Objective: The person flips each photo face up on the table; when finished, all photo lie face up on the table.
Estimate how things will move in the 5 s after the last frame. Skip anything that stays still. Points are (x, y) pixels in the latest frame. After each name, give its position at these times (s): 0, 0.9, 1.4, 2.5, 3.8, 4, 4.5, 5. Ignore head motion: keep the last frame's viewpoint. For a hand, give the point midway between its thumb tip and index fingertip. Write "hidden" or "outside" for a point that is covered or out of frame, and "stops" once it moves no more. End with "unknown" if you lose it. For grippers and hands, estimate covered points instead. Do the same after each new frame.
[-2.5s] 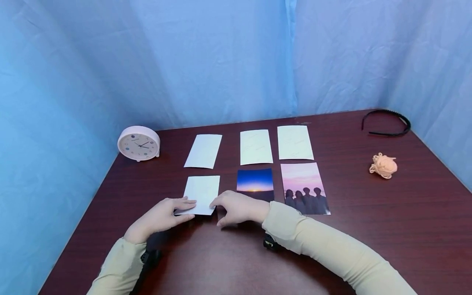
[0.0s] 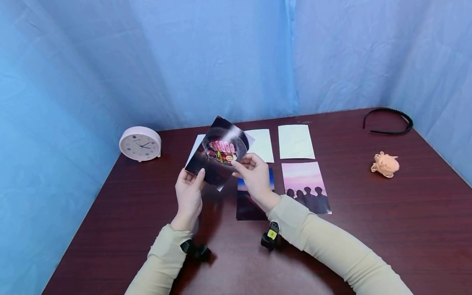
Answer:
photo of a steak dish: (221, 153) (220, 165) (219, 178) (224, 188) (229, 153) (227, 152) (227, 154) (231, 164)
left hand: (206, 166) (202, 175) (199, 183) (202, 185) (223, 169) (220, 168) (220, 169) (220, 175)
right hand: (240, 162) (253, 153) (248, 161) (249, 173) (256, 158) (253, 159) (253, 162) (259, 156)

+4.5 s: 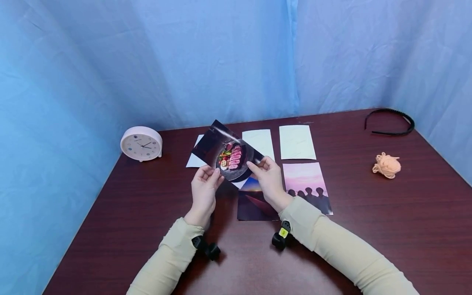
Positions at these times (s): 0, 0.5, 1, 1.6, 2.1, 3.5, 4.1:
photo of a steak dish: (228, 154) (232, 164) (222, 176) (220, 195) (214, 200) (212, 195) (211, 196)
left hand: (221, 169) (221, 175) (211, 182) (206, 194) (201, 197) (203, 188) (203, 188)
right hand: (254, 163) (260, 156) (250, 163) (240, 175) (234, 173) stops

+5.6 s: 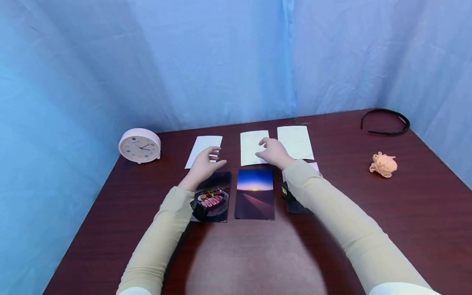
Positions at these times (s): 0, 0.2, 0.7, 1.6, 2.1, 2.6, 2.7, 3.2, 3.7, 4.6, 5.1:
photo of people in suits by a building: (254, 147) (254, 147) (255, 148) (252, 147) (253, 145) (250, 147) (248, 147) (243, 142) (250, 136) stops
left hand: (227, 155) (233, 151) (244, 151) (248, 156) (249, 158) (243, 151) (241, 149) (234, 139) (231, 140) (232, 147) (235, 149)
right hand: (261, 149) (264, 148) (262, 152) (261, 154) (258, 160) (266, 156) (265, 155) (263, 145) (269, 137) (266, 142) (265, 145)

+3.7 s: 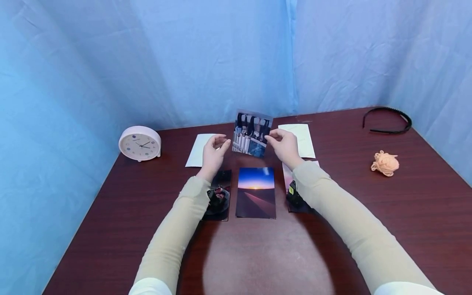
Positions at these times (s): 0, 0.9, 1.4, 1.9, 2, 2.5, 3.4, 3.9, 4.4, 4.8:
photo of people in suits by a building: (251, 134) (252, 132) (249, 135) (249, 140) (249, 141) (249, 147) (250, 162) (255, 141) (257, 133) (253, 133)
left hand: (232, 138) (233, 145) (235, 147) (232, 149) (231, 150) (229, 151) (228, 152) (220, 146) (235, 149) (242, 147)
right hand: (270, 136) (268, 141) (266, 143) (269, 139) (271, 138) (275, 136) (277, 152) (283, 142) (281, 143) (274, 146)

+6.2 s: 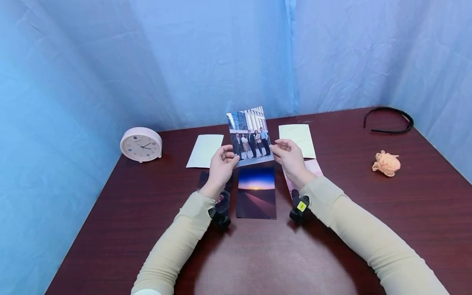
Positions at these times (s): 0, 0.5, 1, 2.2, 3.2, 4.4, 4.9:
photo of people in suits by a building: (250, 137) (250, 142) (249, 139) (254, 145) (255, 149) stops
left hand: (241, 152) (239, 152) (239, 148) (243, 155) (244, 156) (251, 147) (267, 144)
right hand: (275, 144) (270, 149) (269, 145) (272, 153) (273, 155) (291, 148) (307, 142)

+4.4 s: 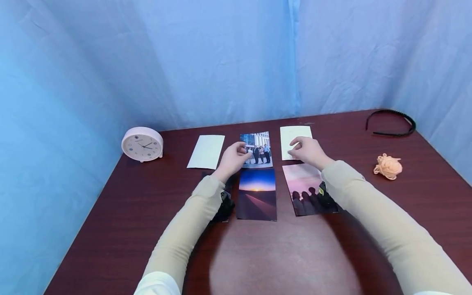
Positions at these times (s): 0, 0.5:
left hand: (252, 148) (268, 145)
right hand: (292, 149) (308, 144)

